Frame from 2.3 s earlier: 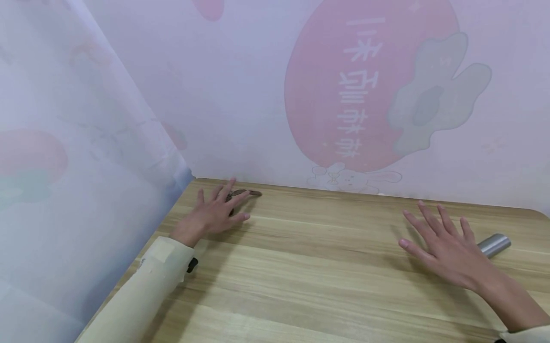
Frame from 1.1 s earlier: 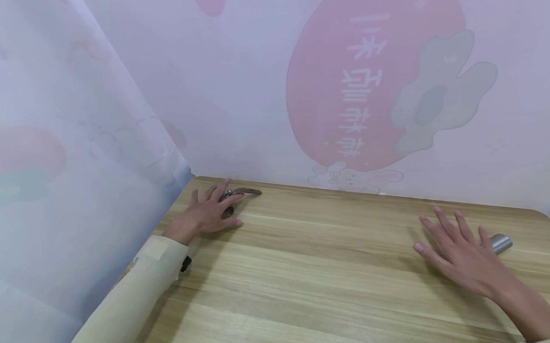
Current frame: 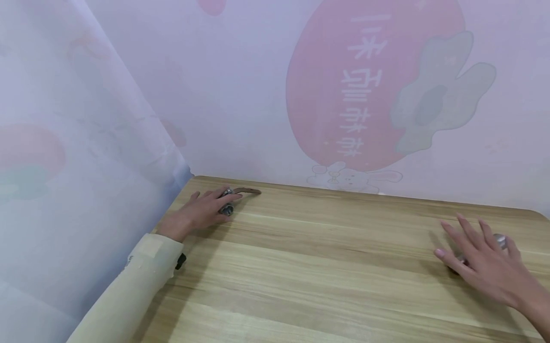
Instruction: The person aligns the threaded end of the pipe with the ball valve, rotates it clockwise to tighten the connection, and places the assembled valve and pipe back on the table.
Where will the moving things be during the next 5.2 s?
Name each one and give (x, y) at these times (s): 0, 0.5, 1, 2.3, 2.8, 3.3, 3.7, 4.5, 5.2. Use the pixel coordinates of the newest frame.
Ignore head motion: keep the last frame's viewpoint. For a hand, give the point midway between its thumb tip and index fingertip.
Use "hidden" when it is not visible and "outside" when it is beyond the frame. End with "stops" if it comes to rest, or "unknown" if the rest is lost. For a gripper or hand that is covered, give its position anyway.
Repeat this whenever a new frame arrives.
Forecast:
metal ball valve with lever handle: (226, 202) (226, 202) (226, 202) (226, 202) (227, 204) (231, 205) (235, 206) (240, 209) (244, 212)
left hand: (227, 207) (225, 208) (223, 209) (220, 210) (220, 210) (225, 212) (230, 213) (234, 216) (239, 219)
right hand: (427, 234) (438, 238) (445, 241) (452, 242) (455, 240) unknown

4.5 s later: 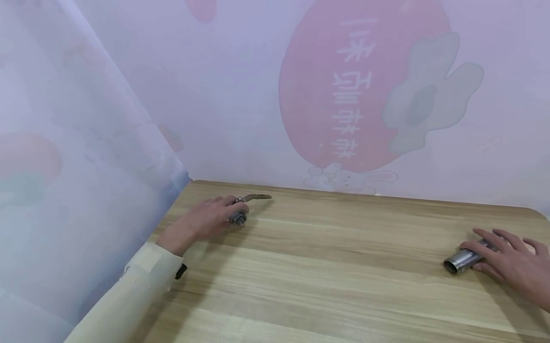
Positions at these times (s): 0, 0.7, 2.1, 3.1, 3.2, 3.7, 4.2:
metal ball valve with lever handle: (237, 212) (241, 215) (255, 223) (264, 230) stops
threaded steel pipe: (474, 254) (471, 254) (461, 254) (456, 254) (456, 254) (454, 251) (451, 251)
left hand: (231, 218) (236, 221) (250, 230) (262, 237) (263, 237) (267, 237) (268, 236)

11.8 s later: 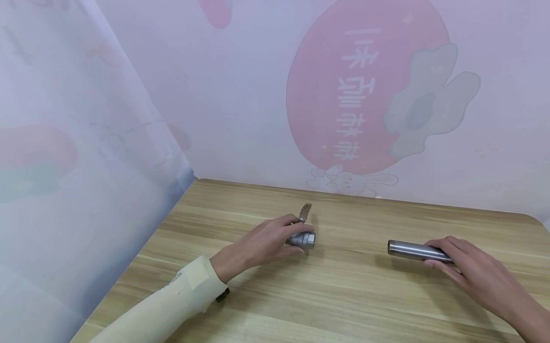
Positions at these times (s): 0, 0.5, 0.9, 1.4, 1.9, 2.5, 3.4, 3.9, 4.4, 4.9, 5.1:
metal ball valve with lever handle: (301, 237) (302, 238) (303, 238) (305, 239) (307, 240) (308, 242) (310, 243) (315, 244) (318, 244) stops
threaded steel pipe: (420, 252) (418, 252) (417, 253) (415, 254) (414, 254) (411, 255) (407, 254) stops
left hand: (297, 242) (299, 242) (300, 242) (301, 243) (304, 244) (305, 245) (308, 248) (313, 248) (315, 249) stops
right hand: (412, 256) (410, 257) (408, 257) (407, 257) (405, 258) (402, 259) (397, 259) stops

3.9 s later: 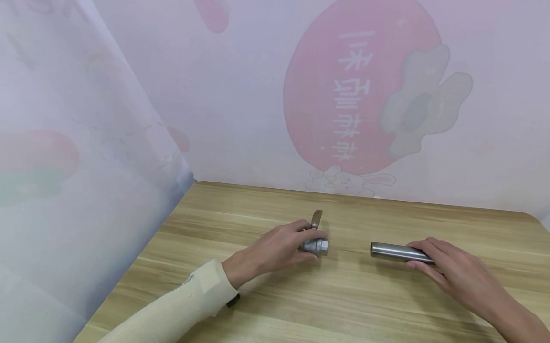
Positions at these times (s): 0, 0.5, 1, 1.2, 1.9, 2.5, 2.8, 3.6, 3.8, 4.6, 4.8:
threaded steel pipe: (403, 253) (402, 254) (400, 254) (400, 254) (396, 253) (394, 253) (392, 252) (389, 252) (388, 251) stops
right hand: (394, 258) (393, 258) (392, 259) (392, 259) (388, 258) (386, 258) (385, 258) (382, 256) stops

